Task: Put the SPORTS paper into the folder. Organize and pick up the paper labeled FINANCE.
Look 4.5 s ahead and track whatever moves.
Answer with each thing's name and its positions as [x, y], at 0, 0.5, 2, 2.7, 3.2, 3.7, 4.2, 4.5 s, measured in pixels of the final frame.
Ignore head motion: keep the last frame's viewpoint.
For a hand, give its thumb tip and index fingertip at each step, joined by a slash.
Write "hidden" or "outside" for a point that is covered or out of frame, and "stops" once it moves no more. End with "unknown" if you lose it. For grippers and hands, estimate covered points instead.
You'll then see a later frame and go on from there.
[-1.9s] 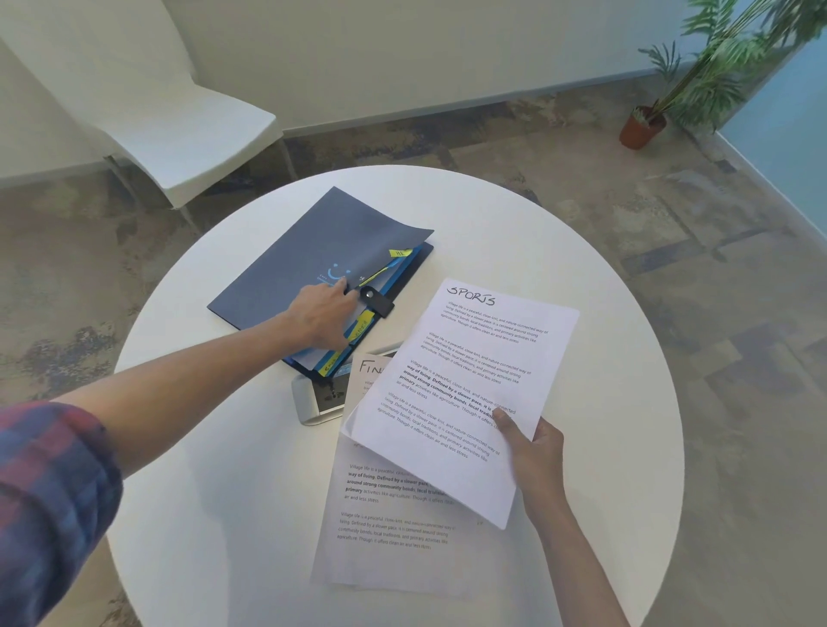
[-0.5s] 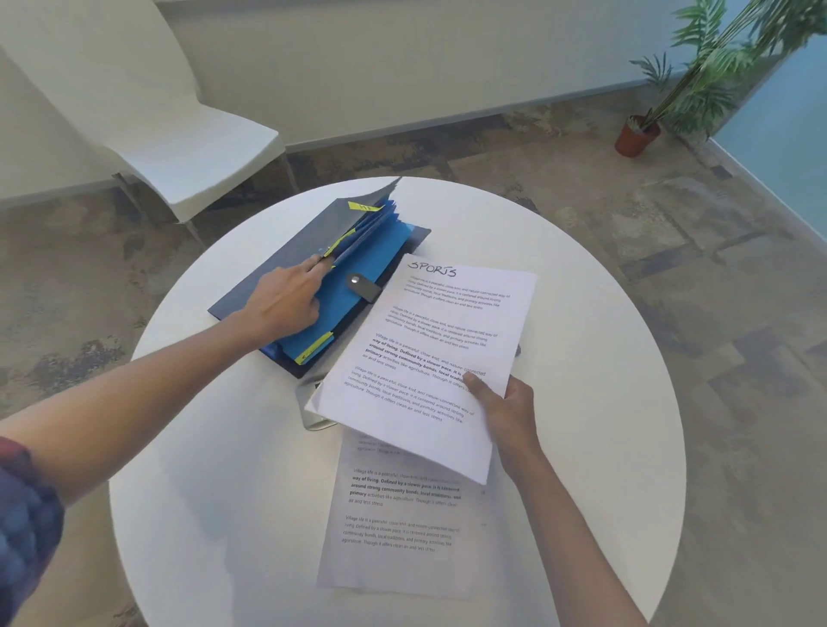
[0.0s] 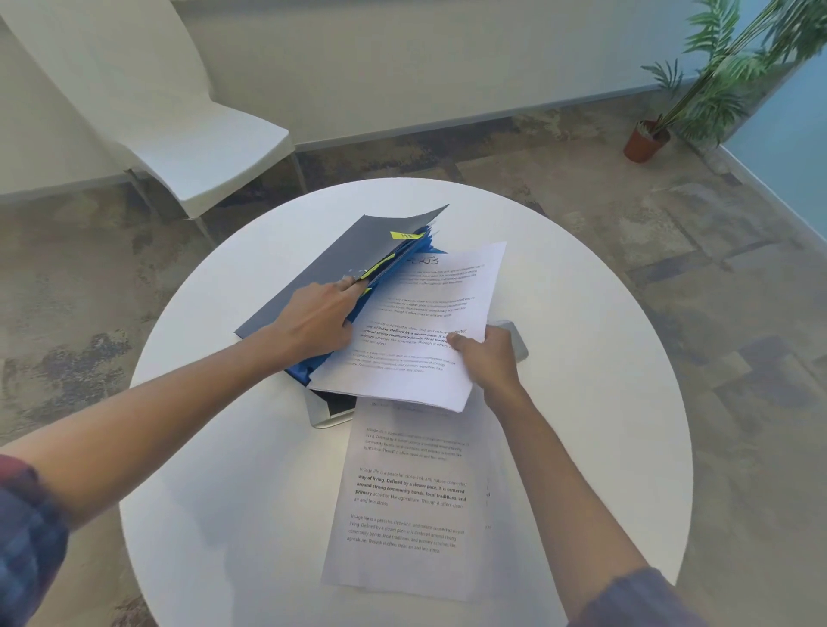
dark blue expanding folder: [339, 282] [351, 293] [387, 294] [346, 292] [335, 300] stops
white paper labeled SPORTS: [416, 328] [412, 315] [419, 294] hidden hidden hidden hidden hidden
white papers labeled FINANCE: [413, 483] [413, 483] [413, 483] [413, 483] [421, 547] outside outside outside
left hand: [343, 315]/[364, 277] [356, 318]/[375, 284] [389, 321]/[391, 303] [366, 332]/[374, 305] [372, 439]/[344, 427] [370, 489]/[361, 479] [369, 512]/[373, 498] [363, 483]/[373, 496]
right hand: [451, 335]/[450, 326] [432, 320]/[432, 320] [403, 320]/[399, 318] [419, 349]/[419, 346] [453, 476]/[473, 449] [452, 498]/[476, 458] [480, 505]/[491, 502] [537, 515]/[531, 502]

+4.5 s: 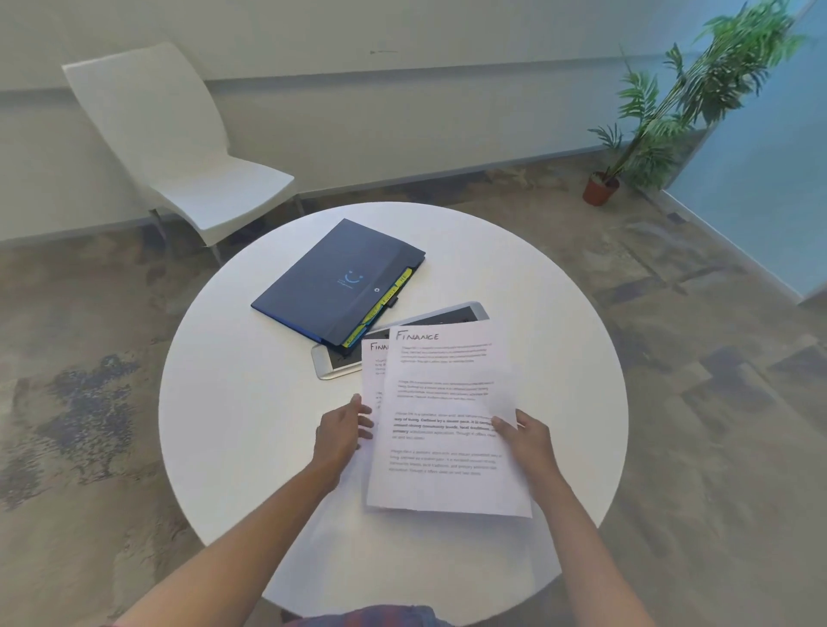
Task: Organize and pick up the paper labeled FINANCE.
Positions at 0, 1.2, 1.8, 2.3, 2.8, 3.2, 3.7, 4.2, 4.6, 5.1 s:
white papers labeled FINANCE: [442, 418] [464, 427] [429, 410] [408, 393] [422, 407] [424, 404] [482, 416] [516, 426] [492, 423] [454, 400]
left hand: [360, 403]/[369, 418] [363, 412]/[360, 401] [386, 369]/[386, 350] [365, 355]/[377, 340] [380, 379]/[387, 362] [378, 373]/[391, 365] [375, 412]/[367, 424] [400, 437]/[356, 410] [378, 422]/[383, 413] [398, 381]/[403, 361]
right hand: [497, 422]/[493, 416] [519, 430]/[511, 421] [469, 421]/[455, 414] [445, 410]/[445, 392] [465, 406]/[466, 395] [466, 408]/[459, 405] [525, 416]/[525, 404] [558, 427]/[557, 416] [531, 421]/[528, 407] [500, 398]/[497, 385]

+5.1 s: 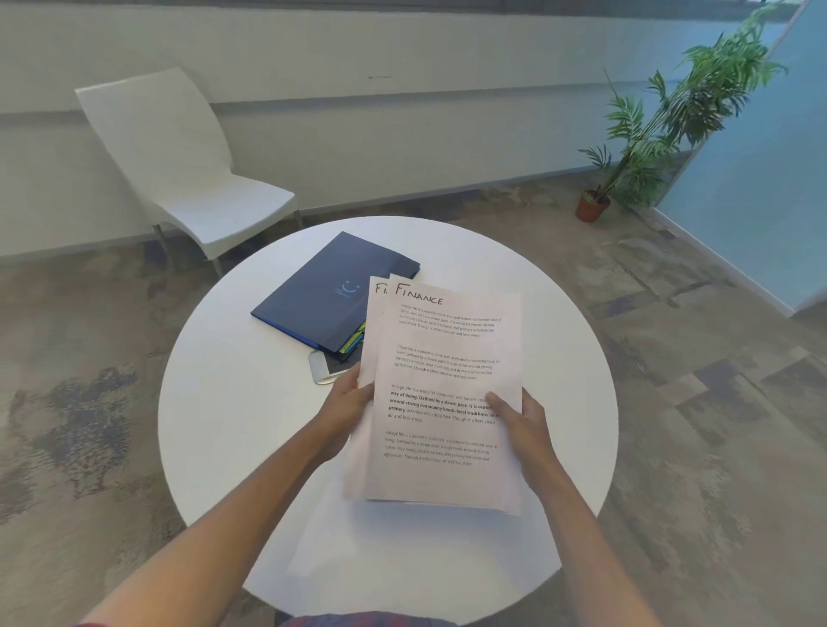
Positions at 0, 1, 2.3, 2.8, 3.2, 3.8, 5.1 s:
white papers labeled FINANCE: [443, 394] [418, 346] [409, 373] [367, 317] [381, 319] [401, 340] [394, 375]
left hand: [391, 379]/[396, 361] [372, 360]/[376, 345] [383, 334]/[384, 321] [314, 307]/[306, 295] [322, 313]/[320, 301] [319, 342]/[329, 324] [351, 309]/[367, 326]
right hand: [489, 396]/[486, 384] [456, 367]/[452, 357] [450, 358]/[452, 353] [457, 371]/[461, 364] [456, 365]/[457, 354] [464, 369]/[463, 364] [433, 355]/[434, 339]

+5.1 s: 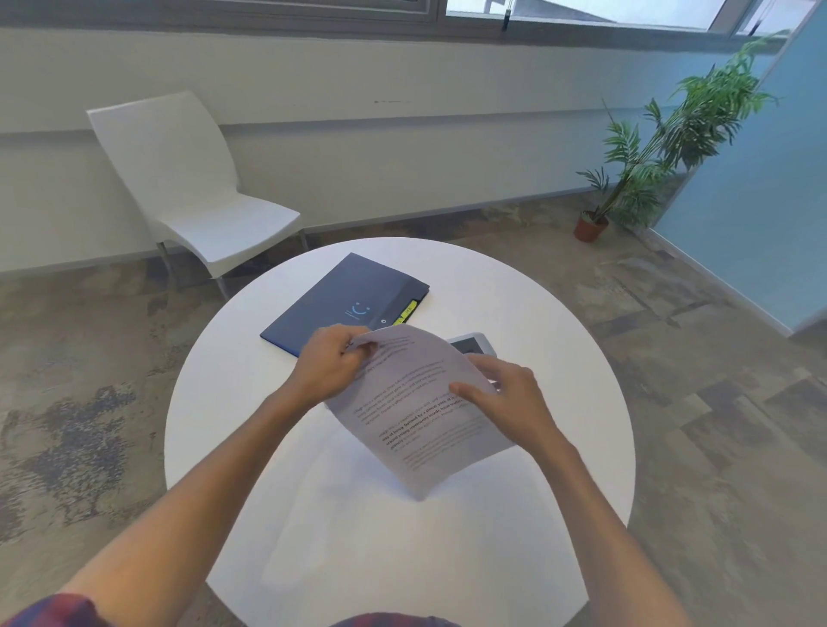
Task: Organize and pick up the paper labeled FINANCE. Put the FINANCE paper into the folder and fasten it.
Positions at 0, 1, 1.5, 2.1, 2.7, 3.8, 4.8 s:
dark blue expanding folder: [344, 303] [344, 303] [344, 303] [352, 301] [350, 299] [349, 287] [378, 337]
white papers labeled FINANCE: [416, 405] [445, 389] [454, 398] [464, 386] [455, 384] [392, 319] hidden
left hand: [373, 337]/[388, 355] [397, 405]/[404, 399] [414, 398]/[413, 393] [389, 324]/[364, 301] [378, 320]/[373, 313] [361, 296]/[368, 296] [417, 352]/[430, 328]
right hand: [455, 384]/[455, 367] [483, 393]/[480, 387] [486, 408]/[483, 401] [493, 391]/[492, 387] [480, 389]/[480, 387] [411, 322]/[411, 319] [414, 351]/[414, 355]

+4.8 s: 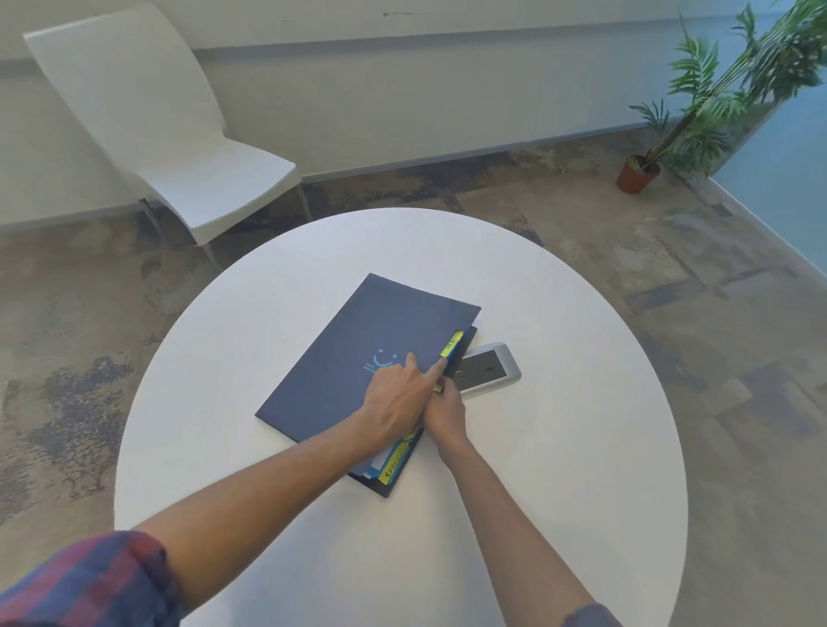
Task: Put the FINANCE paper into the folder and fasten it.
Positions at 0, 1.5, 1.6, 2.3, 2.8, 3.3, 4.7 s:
dark blue expanding folder: [368, 375] [392, 496] [392, 498] [386, 494] [389, 496] [392, 497] [392, 490]
left hand: [420, 386]/[439, 353] [365, 559]/[314, 502] [380, 553]/[328, 494] [465, 512]/[419, 462] [445, 491]/[429, 477] [444, 489]/[431, 466] [467, 500]/[432, 473]
right hand: [418, 382]/[418, 382] [459, 525]/[458, 518] [477, 518]/[473, 511] [469, 496]/[471, 481] [463, 495]/[472, 468] [489, 479]/[481, 473] [478, 516]/[479, 510]

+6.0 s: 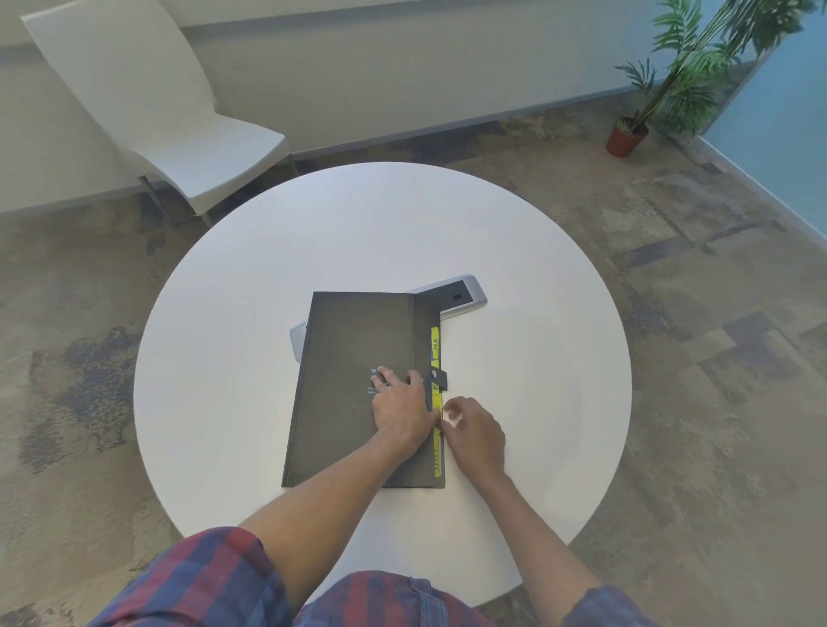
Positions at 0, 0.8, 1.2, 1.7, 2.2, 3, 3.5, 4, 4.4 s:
dark blue expanding folder: [367, 388] [369, 389] [367, 387] [366, 387] [368, 388] [367, 388] [368, 388] [365, 380] [354, 295]
left hand: [440, 406]/[407, 373] [417, 426]/[403, 383] [414, 424]/[401, 381] [416, 423]/[402, 380] [412, 428]/[402, 381] [411, 427]/[401, 380] [371, 421]/[337, 373] [337, 409]/[289, 392] [320, 325]/[293, 303]
right hand: [441, 419]/[443, 412] [440, 425]/[437, 406] [439, 442]/[439, 426] [432, 446]/[440, 433] [437, 408]/[440, 395] [422, 411]/[422, 388] [415, 404]/[426, 378] [411, 404]/[435, 390] [407, 322]/[415, 290]

